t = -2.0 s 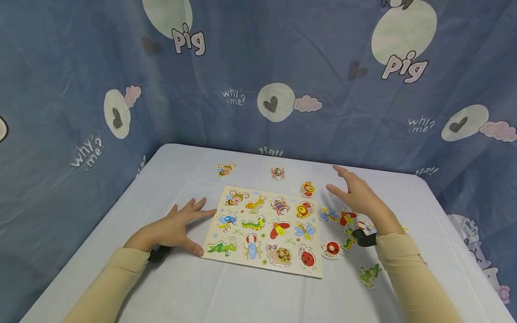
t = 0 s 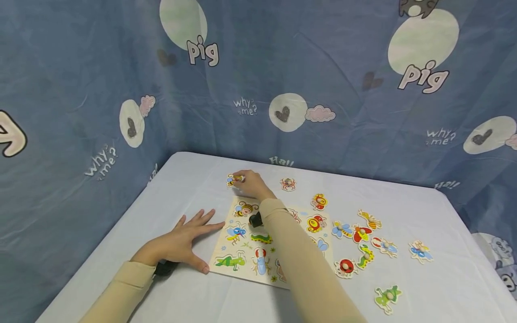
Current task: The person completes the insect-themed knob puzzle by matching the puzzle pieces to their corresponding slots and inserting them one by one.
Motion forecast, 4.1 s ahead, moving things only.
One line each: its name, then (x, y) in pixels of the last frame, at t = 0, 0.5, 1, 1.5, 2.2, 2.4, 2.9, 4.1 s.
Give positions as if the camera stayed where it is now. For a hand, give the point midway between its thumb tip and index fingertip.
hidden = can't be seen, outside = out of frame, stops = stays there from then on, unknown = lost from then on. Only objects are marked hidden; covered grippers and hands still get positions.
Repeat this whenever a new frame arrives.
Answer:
bee puzzle piece: (235, 180) (234, 180) (236, 182) (239, 182) (250, 189) (251, 194) (250, 203) (243, 208)
right hand: (226, 178) (224, 179) (229, 181) (233, 179) (244, 188) (244, 192) (244, 201) (235, 208)

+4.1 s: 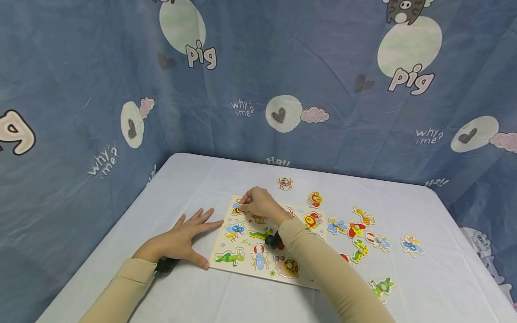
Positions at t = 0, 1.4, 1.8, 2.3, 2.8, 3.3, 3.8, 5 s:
right hand: (233, 206) (258, 201) (279, 201) (306, 200) (326, 200) (338, 204) (345, 210) (353, 216)

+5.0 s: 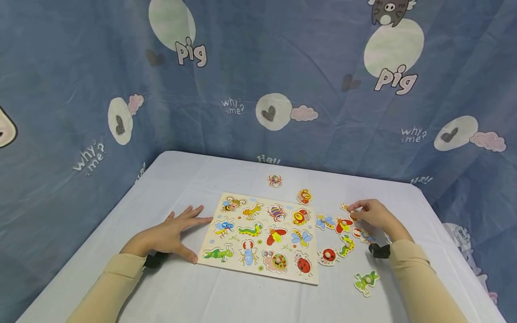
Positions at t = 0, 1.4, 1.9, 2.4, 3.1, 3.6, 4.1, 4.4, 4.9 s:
orange ant puzzle piece: (352, 213) (351, 211) (352, 209) (351, 209) (350, 210) (347, 207) (340, 203) (336, 202) (328, 200)
right hand: (340, 213) (341, 211) (342, 208) (344, 209) (341, 209) (338, 205) (332, 201) (327, 199) (320, 197)

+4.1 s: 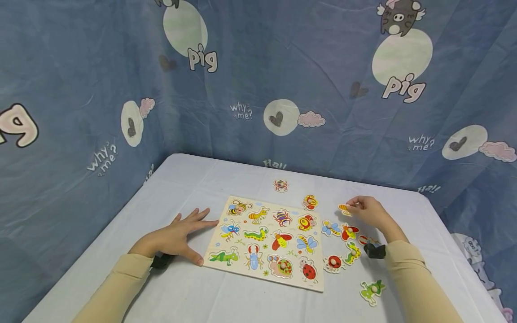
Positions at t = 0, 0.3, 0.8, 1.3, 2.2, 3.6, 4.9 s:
orange ant puzzle piece: (347, 209) (342, 208) (334, 205) (325, 204) (302, 206) (270, 212) (257, 216)
right hand: (338, 207) (333, 205) (326, 203) (316, 201) (293, 203) (262, 208) (249, 215)

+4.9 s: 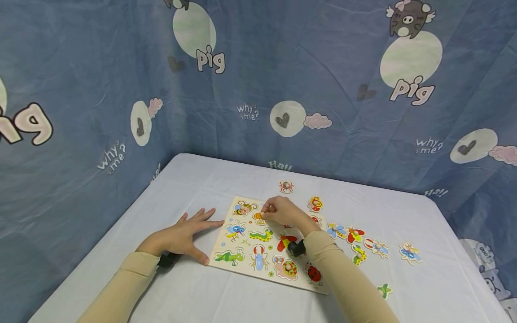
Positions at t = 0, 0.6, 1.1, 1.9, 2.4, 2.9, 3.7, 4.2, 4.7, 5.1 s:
right hand: (255, 215) (254, 216) (255, 216) (255, 215) (265, 195) (275, 187) (278, 190) (280, 192) stops

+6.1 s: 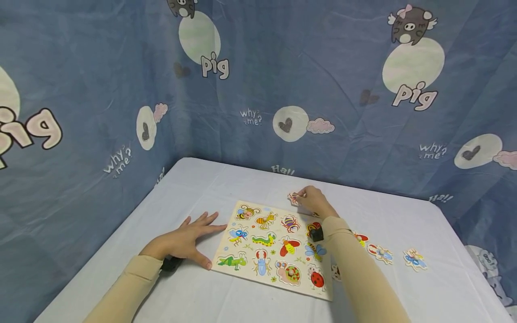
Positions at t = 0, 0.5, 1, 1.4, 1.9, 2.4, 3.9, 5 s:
striped spider puzzle piece: (294, 198) (295, 200) (293, 204) (292, 211) (290, 220) (288, 223) stops
right hand: (289, 198) (290, 198) (289, 202) (288, 208) (285, 217) (283, 221) (283, 224) (288, 212)

